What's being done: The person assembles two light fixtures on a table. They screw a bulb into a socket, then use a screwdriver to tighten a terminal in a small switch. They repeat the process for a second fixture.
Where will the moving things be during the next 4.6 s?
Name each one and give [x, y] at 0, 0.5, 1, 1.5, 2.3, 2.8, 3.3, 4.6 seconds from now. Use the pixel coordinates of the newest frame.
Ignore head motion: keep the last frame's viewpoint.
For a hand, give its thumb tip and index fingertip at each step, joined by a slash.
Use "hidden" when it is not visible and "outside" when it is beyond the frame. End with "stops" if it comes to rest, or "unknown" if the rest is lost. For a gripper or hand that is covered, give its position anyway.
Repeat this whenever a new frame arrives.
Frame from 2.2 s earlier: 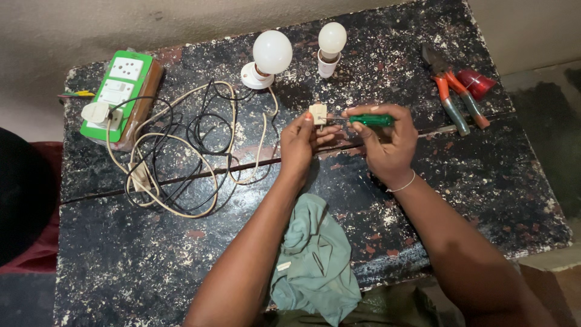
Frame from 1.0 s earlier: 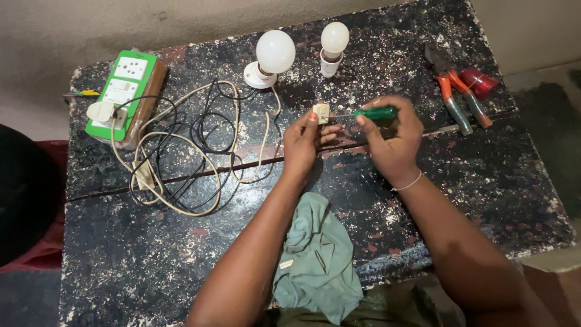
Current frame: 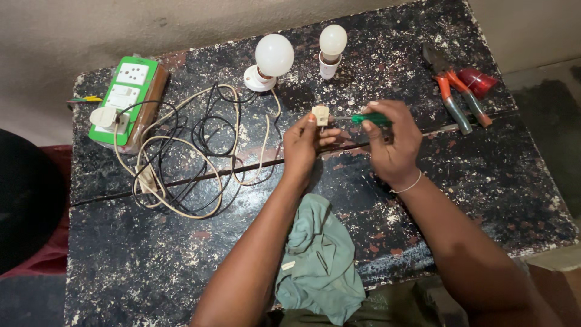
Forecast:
left hand: [311, 116]/[325, 112] [308, 115]/[323, 116] [310, 115]/[326, 115] [313, 115]/[322, 108] [319, 120]/[302, 101] [315, 117]/[310, 106] [299, 110]/[321, 113] [305, 110]/[322, 112]
right hand: [364, 119]/[372, 105] [362, 121]/[368, 106] [364, 120]/[371, 106] [376, 106]/[381, 93] [352, 125]/[349, 113] [362, 112]/[365, 103] [371, 111]/[387, 105] [364, 116]/[376, 113]

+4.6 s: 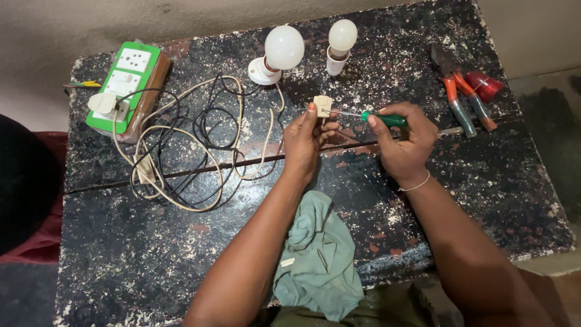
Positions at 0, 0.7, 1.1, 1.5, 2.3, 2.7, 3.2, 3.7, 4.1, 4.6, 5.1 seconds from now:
green-handled screwdriver: [370, 116] [370, 112] [371, 115] [373, 119] [357, 133] [359, 132] [360, 126] [370, 123] [364, 123] stops
left hand: [310, 106]/[328, 109] [312, 108]/[325, 106] [312, 108]/[329, 113] [313, 107]/[328, 112] [318, 111]/[334, 120] [316, 110]/[333, 121] [307, 108]/[321, 112] stops
right hand: [372, 115]/[384, 113] [373, 112]/[375, 107] [375, 119]/[376, 111] [373, 118]/[379, 119] [370, 137]/[369, 132] [369, 151]/[361, 142] [373, 142]/[361, 118] [385, 146]/[361, 116] [373, 132]/[367, 113] [371, 131]/[363, 117] [373, 142]/[358, 122]

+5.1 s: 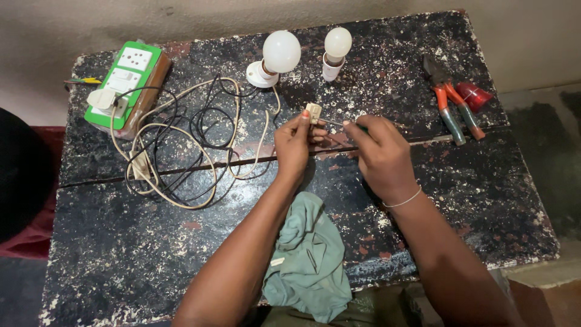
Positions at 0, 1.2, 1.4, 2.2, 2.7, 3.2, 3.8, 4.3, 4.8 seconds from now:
right hand: [363, 145]/[348, 124] [347, 129]/[358, 123] [350, 126]/[359, 123] [357, 125]/[361, 118] [356, 122]/[372, 112] [356, 122]/[366, 116] [355, 124]/[364, 117] [358, 120]/[363, 116] [362, 119]/[366, 123]

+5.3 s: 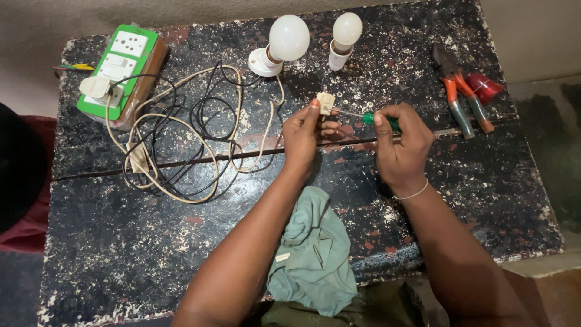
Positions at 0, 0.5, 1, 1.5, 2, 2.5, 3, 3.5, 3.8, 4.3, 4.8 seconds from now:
green-handled screwdriver: [368, 117] [368, 117] [369, 117] [367, 113] [363, 109] stops
right hand: [376, 112]/[380, 117] [376, 113]/[381, 116] [376, 114]/[382, 110] [372, 116]/[383, 101] [380, 114]/[382, 97] [376, 117]/[391, 97] [378, 118]/[386, 106] [384, 112]/[394, 97] [386, 112]/[387, 97] [379, 114]/[389, 98] [379, 112]/[383, 98]

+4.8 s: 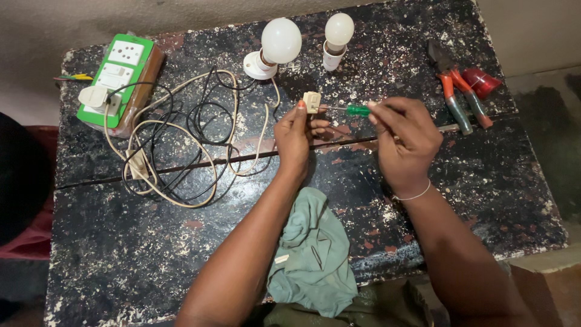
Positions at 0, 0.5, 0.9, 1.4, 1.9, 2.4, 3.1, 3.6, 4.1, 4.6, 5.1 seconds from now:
green-handled screwdriver: [355, 110] [357, 106] [359, 106] [359, 108] [356, 109] [358, 106] [357, 110] [363, 111] [367, 106] stops
small cream plug body: [311, 102] [310, 101] [310, 101] [310, 101] [310, 101] [309, 101] [309, 100] [312, 102] [306, 98] [328, 107] [328, 109]
left hand: [300, 104]/[318, 104] [299, 104]/[315, 102] [299, 104]/[315, 101] [300, 104]/[315, 102] [299, 104]/[315, 103] [299, 104]/[314, 100] [299, 104]/[315, 101] [301, 105]/[318, 103] [295, 101]/[312, 99] [326, 113]/[323, 103] [331, 118]/[323, 100]
right hand: [371, 112]/[374, 98] [376, 111]/[380, 88] [375, 109]/[379, 95] [375, 112]/[379, 94] [384, 120]/[369, 103] [373, 112]/[378, 98] [371, 117]/[372, 106] [373, 112]/[386, 103] [377, 106]/[390, 99] [373, 111]/[379, 105] [369, 115]/[376, 102]

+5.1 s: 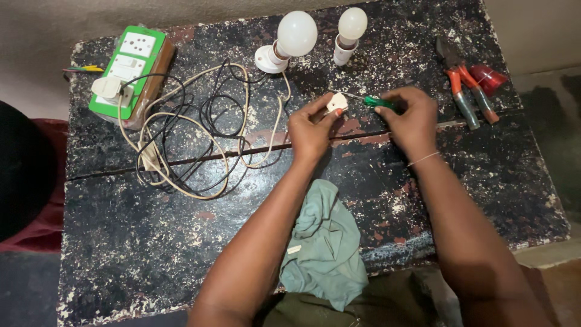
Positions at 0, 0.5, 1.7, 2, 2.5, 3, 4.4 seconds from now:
small cream plug body: [337, 104] [343, 100] [362, 93] [361, 93] [356, 96] [354, 103] [345, 107]
left hand: [340, 112]/[331, 95] [320, 96]/[328, 89] [351, 127]/[359, 115] [359, 139]/[366, 133] [335, 115]/[337, 93] [341, 113]/[340, 100] [318, 109]/[317, 98]
right hand: [377, 110]/[384, 97] [346, 113]/[344, 95] [360, 105]/[365, 85] [359, 106]/[365, 88] [355, 109]/[361, 92] [357, 104]/[356, 99] [348, 107]/[351, 98]

